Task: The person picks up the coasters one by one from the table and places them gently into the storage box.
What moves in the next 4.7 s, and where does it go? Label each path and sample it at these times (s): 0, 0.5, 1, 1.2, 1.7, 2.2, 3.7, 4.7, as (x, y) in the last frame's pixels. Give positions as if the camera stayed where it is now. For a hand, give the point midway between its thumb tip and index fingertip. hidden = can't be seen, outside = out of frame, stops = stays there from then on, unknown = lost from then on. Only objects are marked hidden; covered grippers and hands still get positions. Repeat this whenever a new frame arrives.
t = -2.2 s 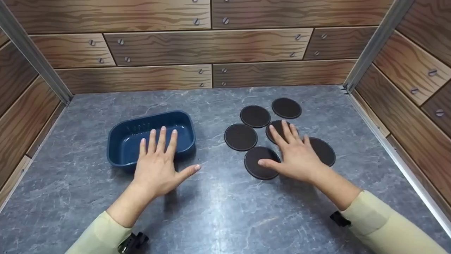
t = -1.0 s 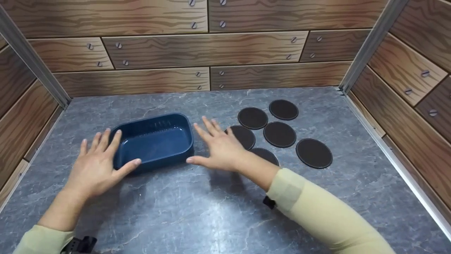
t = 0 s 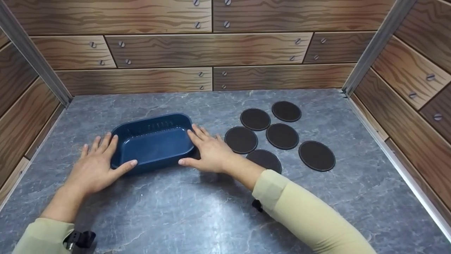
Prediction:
dark blue storage box: (154, 143) (160, 145) (169, 149) (172, 151) (179, 156) (189, 164) (196, 167) (197, 167)
left hand: (136, 151) (142, 154) (150, 159) (152, 160) (158, 165) unknown
right hand: (192, 148) (200, 154) (210, 161) (213, 164) unknown

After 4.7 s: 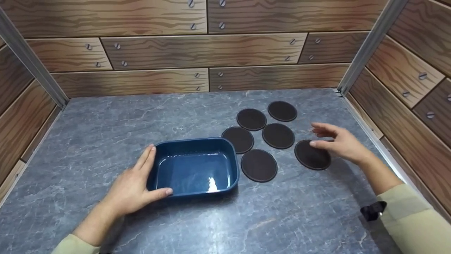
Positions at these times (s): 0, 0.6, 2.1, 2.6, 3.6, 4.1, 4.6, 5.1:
round dark brown coaster: (313, 155) (313, 155) (314, 154) (315, 154) (281, 136) (250, 142) (222, 149) (203, 158)
right hand: (315, 137) (317, 146) (316, 153) (319, 152) (295, 135) (264, 141) (236, 147) (217, 155)

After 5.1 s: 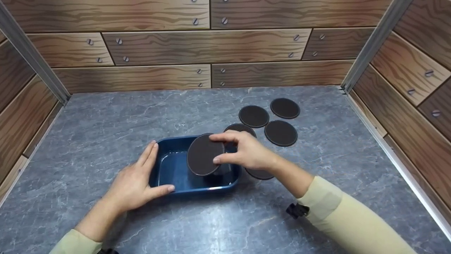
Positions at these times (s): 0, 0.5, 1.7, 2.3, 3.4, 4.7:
round dark brown coaster: (206, 155) (197, 161) (194, 168) stops
right hand: (219, 152) (208, 159) (207, 163) (215, 150) (290, 94) (294, 108)

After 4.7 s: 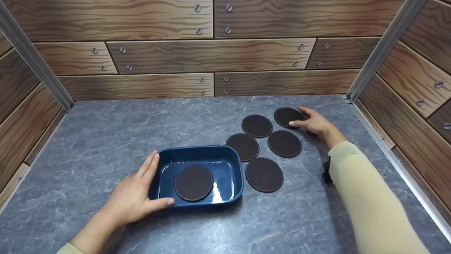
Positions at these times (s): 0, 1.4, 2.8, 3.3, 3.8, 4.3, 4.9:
round dark brown coaster: (289, 118) (290, 116) (292, 116) (273, 114) (250, 124) (229, 137) (206, 150)
right hand: (298, 118) (298, 121) (303, 117) (286, 115) (264, 125) (244, 136) (221, 148)

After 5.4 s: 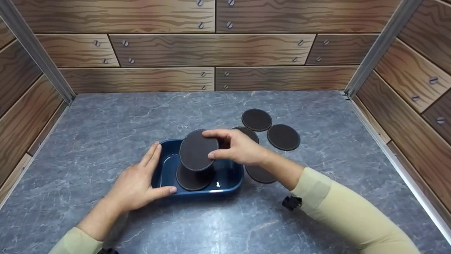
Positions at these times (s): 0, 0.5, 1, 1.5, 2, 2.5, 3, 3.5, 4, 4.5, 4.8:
round dark brown coaster: (199, 150) (195, 164) (195, 168) (194, 171) stops
right hand: (213, 148) (207, 161) (208, 165) (209, 163) (243, 123) (286, 112) (296, 122) (295, 131) (291, 134) stops

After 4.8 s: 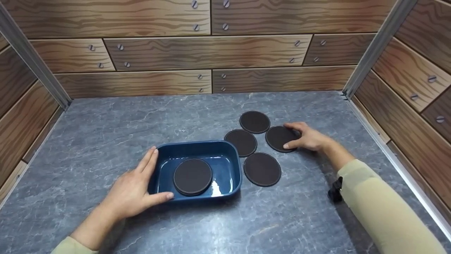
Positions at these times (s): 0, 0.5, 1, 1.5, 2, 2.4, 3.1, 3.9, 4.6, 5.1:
round dark brown coaster: (283, 139) (283, 139) (284, 138) (285, 137) (287, 138) (288, 132) (267, 124) (226, 137) (204, 155) (199, 167)
right hand: (289, 138) (289, 139) (290, 139) (290, 138) (294, 138) (296, 131) (278, 124) (240, 136) (218, 152) (210, 163)

